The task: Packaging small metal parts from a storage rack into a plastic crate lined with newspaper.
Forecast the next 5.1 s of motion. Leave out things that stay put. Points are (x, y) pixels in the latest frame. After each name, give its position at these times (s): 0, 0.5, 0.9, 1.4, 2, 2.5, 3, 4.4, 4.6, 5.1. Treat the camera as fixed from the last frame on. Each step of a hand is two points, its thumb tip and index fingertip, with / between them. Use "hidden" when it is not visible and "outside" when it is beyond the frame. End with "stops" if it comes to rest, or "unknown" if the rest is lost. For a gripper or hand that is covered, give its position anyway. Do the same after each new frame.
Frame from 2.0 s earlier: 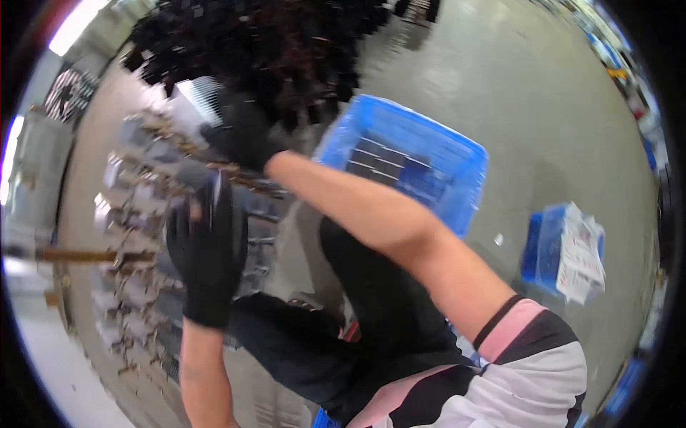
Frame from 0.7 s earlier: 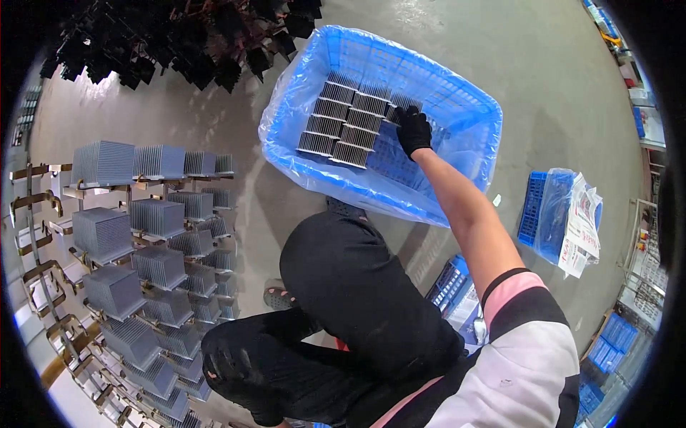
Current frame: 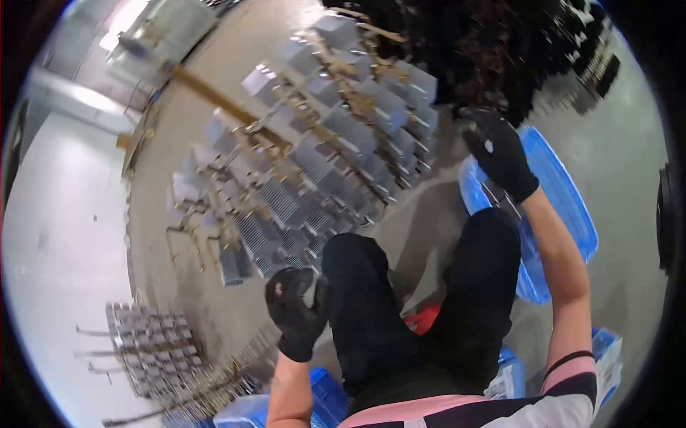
silver finned heat sink: (234, 264) (234, 264) (240, 252) (247, 255) (246, 261) (385, 226) (540, 224) hidden hidden hidden
left hand: (321, 275)/(312, 270) (228, 263)/(225, 275) (241, 252)/(236, 262) (240, 246)/(240, 251) (243, 269)/(246, 270) (401, 291)/(362, 266) (344, 256)/(326, 236) (263, 234)/(262, 222) (263, 225)/(265, 218) (266, 216)/(262, 224)
right hand: (470, 136)/(469, 113) (319, 282)/(302, 262) (337, 273)/(326, 255) (341, 269)/(329, 251) (342, 272)/(328, 253) (380, 275)/(413, 194) (533, 235)/(541, 222) (353, 253)/(338, 239) (310, 268)/(292, 236) (276, 254)/(271, 212)

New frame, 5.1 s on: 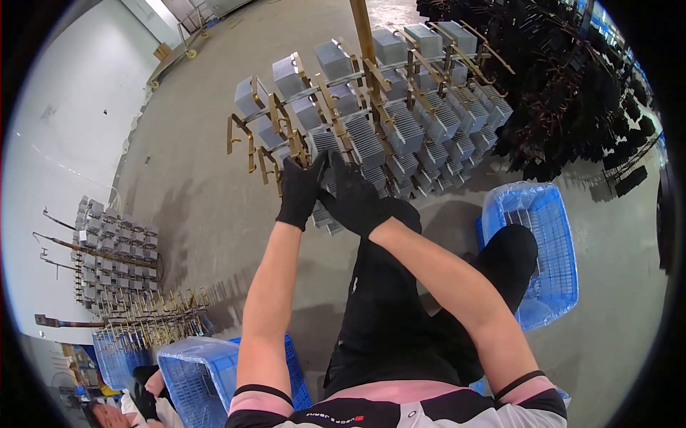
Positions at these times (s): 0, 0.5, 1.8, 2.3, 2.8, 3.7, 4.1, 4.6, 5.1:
silver finned heat sink: (326, 150) (329, 165) (520, 269) hidden hidden (517, 271) stops
silver finned heat sink: (364, 141) (364, 141) (364, 141) (364, 141) hidden hidden hidden (565, 196) (504, 272)
left hand: (320, 156)/(309, 162) (323, 180)/(314, 180) (392, 217)/(384, 196) (311, 214)/(302, 217) (326, 171)/(333, 153) (334, 148)/(335, 138) (371, 185)/(356, 153) (434, 168)/(431, 150) (394, 204)/(389, 186)
right hand: (322, 192)/(337, 150) (337, 214)/(346, 167) (505, 270)/(512, 264) (534, 247)/(535, 244) (396, 196)/(395, 174) (347, 147)/(365, 124) (381, 181)/(393, 147) (557, 217)/(570, 197) (498, 279)/(506, 270)

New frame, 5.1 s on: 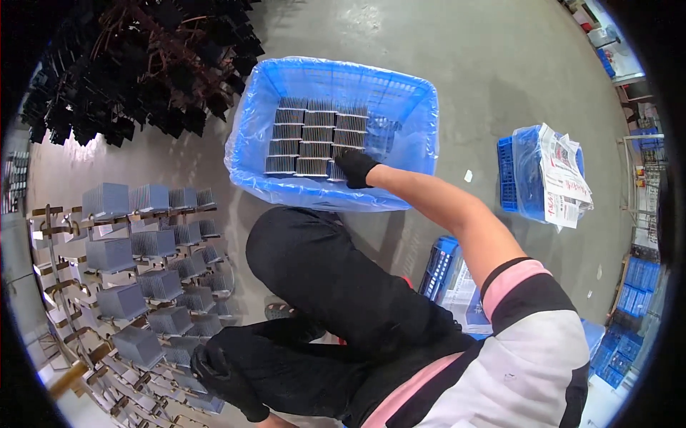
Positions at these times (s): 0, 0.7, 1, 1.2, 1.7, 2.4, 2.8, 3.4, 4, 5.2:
silver finned heat sink: (138, 346) (138, 346) (138, 346) (138, 346) (133, 337) (127, 333) (129, 330) (131, 348) (304, 80) (384, 113)
left hand: (219, 352)/(200, 349) (208, 390)/(197, 389) (219, 409)/(214, 407) (216, 415)/(218, 416) (158, 365)/(153, 362) (139, 330)/(149, 328) (143, 338)/(143, 340) (199, 372)/(195, 373) (223, 360)/(209, 361) (222, 361)/(209, 365)
right hand: (347, 178)/(340, 163) (306, 155)/(307, 145) (192, 328)/(164, 310) (203, 391)/(173, 383) (153, 349)/(123, 334) (153, 340)/(123, 331) (156, 340)/(125, 317) (156, 356)/(120, 331) (316, 96)/(312, 55) (381, 116)/(380, 111)

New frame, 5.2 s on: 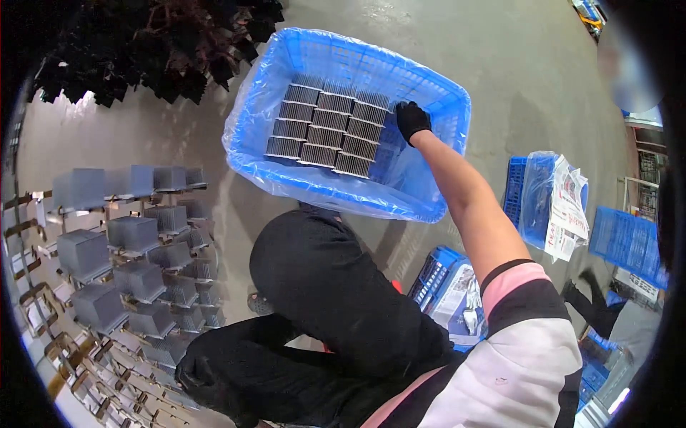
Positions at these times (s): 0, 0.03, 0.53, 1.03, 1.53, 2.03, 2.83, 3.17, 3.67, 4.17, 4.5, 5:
silver finned heat sink: (100, 306) (100, 306) (100, 306) (100, 306) (100, 306) (100, 306) (91, 305) (88, 312) (82, 309) (154, 389) outside (366, 99)
left hand: (203, 362)/(188, 364) (204, 361)/(189, 362) (200, 379)/(190, 377) (202, 385)/(197, 381) (206, 378)/(198, 375) (205, 394)/(202, 392) (109, 312)/(120, 306) (97, 316)/(112, 314) (125, 335)/(129, 326) (197, 374)/(171, 363) (235, 423)/(200, 415) (199, 382)/(177, 368)
right hand: (398, 114)/(397, 109) (399, 114)/(399, 108) (301, 126)/(292, 110) (381, 162)/(383, 145) (404, 178)/(408, 170) (195, 215)/(173, 197) (119, 314)/(91, 297) (115, 313)/(93, 301) (111, 316)/(84, 297) (172, 383)/(133, 347) outside/(207, 392) (382, 120)/(388, 83)

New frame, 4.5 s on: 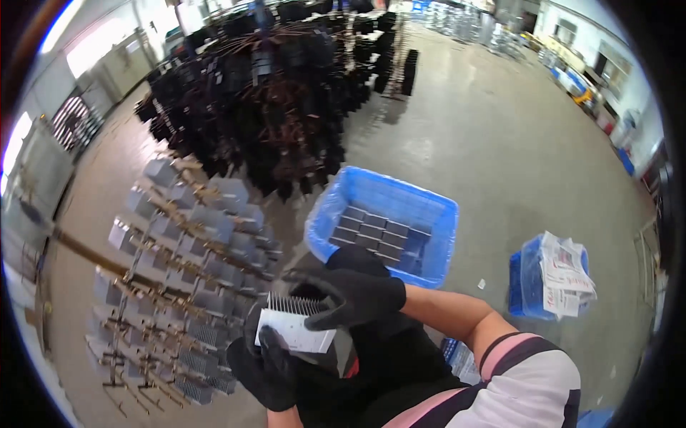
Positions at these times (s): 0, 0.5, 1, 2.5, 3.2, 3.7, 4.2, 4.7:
silver finned heat sink: (297, 324) (395, 199) hidden hidden hidden hidden hidden hidden
silver finned heat sink: (193, 389) (193, 389) (193, 389) (193, 389) (199, 371) (198, 376) (222, 396) (280, 296)
left hand: (275, 340)/(256, 317) (244, 336)/(231, 323) (275, 358)/(261, 346) (216, 383)/(217, 393) (206, 370)/(203, 380) (199, 373)/(201, 386) (236, 396)/(225, 405) (306, 346)/(283, 342)
right hand: (312, 321)/(291, 277) (403, 209)/(407, 192) (402, 257)/(396, 253) (320, 206)/(312, 196) (294, 271)/(287, 265) (293, 267)/(287, 262) (293, 278)/(283, 269) (305, 298)/(294, 260)

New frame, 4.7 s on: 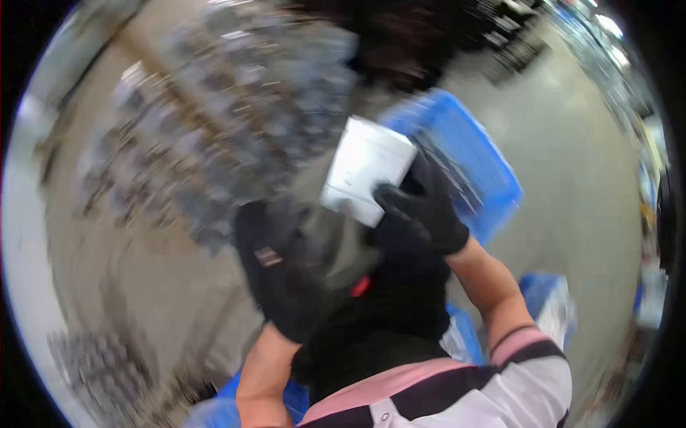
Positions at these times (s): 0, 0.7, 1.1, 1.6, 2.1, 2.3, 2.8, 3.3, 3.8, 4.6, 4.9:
silver finned heat sink: (367, 171) (470, 210) (463, 211) hidden hidden hidden (481, 204) stops
silver finned heat sink: (308, 60) (308, 60) (308, 60) (308, 60) (308, 60) (317, 58) (302, 57) (303, 51) (350, 81) (455, 216) (473, 224)
left hand: (349, 249)/(326, 231) (259, 227)/(242, 215) (254, 230)/(235, 214) (264, 229)/(247, 217) (303, 135)/(300, 123) (305, 94)/(306, 85) (300, 60)/(308, 69) (298, 83)/(301, 85) (274, 214)/(263, 202) (260, 220)/(250, 208) (272, 213)/(264, 205)
right hand: (383, 192)/(391, 141) (467, 218)/(470, 207) (460, 214)/(463, 206) (452, 184)/(454, 174) (312, 80)/(323, 45) (307, 84)/(313, 53) (293, 84)/(303, 56) (303, 74)/(317, 48) (363, 90)/(376, 64) (456, 223)/(459, 213) (469, 216)/(471, 214)

